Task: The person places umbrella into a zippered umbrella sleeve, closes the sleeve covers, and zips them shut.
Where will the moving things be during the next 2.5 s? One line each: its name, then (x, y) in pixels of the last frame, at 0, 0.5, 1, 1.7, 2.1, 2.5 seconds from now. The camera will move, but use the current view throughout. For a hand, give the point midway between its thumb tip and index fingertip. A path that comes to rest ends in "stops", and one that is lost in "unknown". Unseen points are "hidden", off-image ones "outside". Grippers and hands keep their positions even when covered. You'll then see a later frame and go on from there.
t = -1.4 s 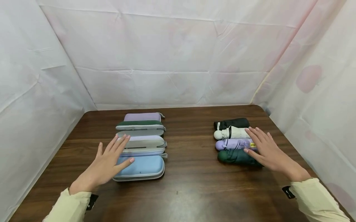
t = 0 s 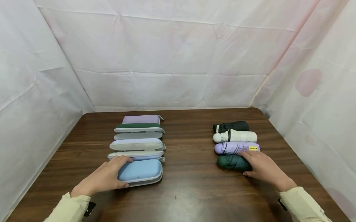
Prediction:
light blue zippered case: (137, 173) (147, 172) (172, 158) (189, 155) (188, 157) (189, 159)
left hand: (130, 174) (140, 168) (166, 151) (185, 146) (185, 149) (186, 149)

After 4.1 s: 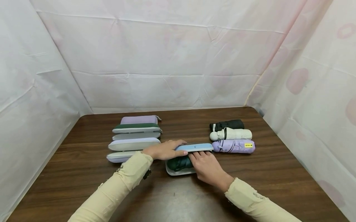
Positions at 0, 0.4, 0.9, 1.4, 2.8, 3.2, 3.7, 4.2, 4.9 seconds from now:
light blue zippered case: (190, 157) (189, 157) (190, 156) (191, 159) (192, 161) stops
left hand: (187, 148) (187, 149) (187, 150) (188, 155) (190, 163) (193, 167) (192, 166) (193, 166) (173, 156)
right hand: (192, 162) (191, 162) (197, 159) (200, 153) (207, 162) (209, 166) (210, 165) (209, 168) (199, 169)

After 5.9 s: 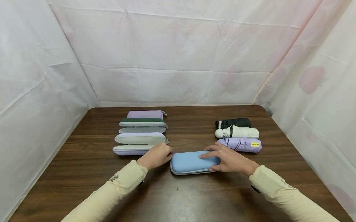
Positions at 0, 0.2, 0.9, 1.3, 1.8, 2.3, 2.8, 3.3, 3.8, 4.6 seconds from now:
left hand: (169, 157) (169, 158) (165, 166) (170, 167) (181, 171) (181, 172) (180, 173) (177, 178) (170, 178) (167, 176)
right hand: (204, 166) (204, 166) (204, 164) (201, 167) (196, 169) (191, 160) (190, 162) (197, 164) (195, 166) (194, 169)

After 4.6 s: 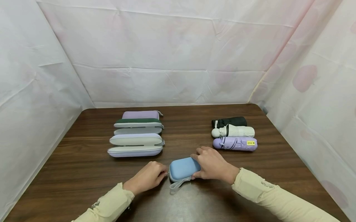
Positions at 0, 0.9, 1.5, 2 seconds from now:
left hand: (164, 177) (174, 184) (178, 168) (179, 165)
right hand: (191, 169) (190, 167) (205, 167) (206, 164)

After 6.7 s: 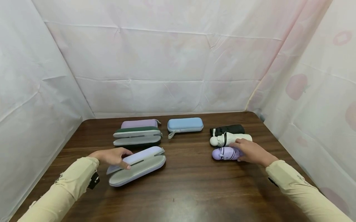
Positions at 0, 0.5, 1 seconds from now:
lavender oval zippered case: (137, 166) (142, 165) (160, 159)
left hand: (131, 165) (136, 158) (153, 151)

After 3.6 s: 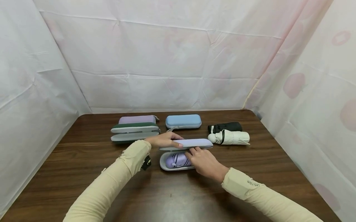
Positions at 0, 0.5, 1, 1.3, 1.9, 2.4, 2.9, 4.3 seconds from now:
left hand: (183, 144) (183, 144) (184, 148) (185, 151) (185, 158) (181, 153) (169, 151) (158, 156)
right hand: (189, 158) (188, 158) (192, 146) (191, 148) (191, 155) (190, 158) stops

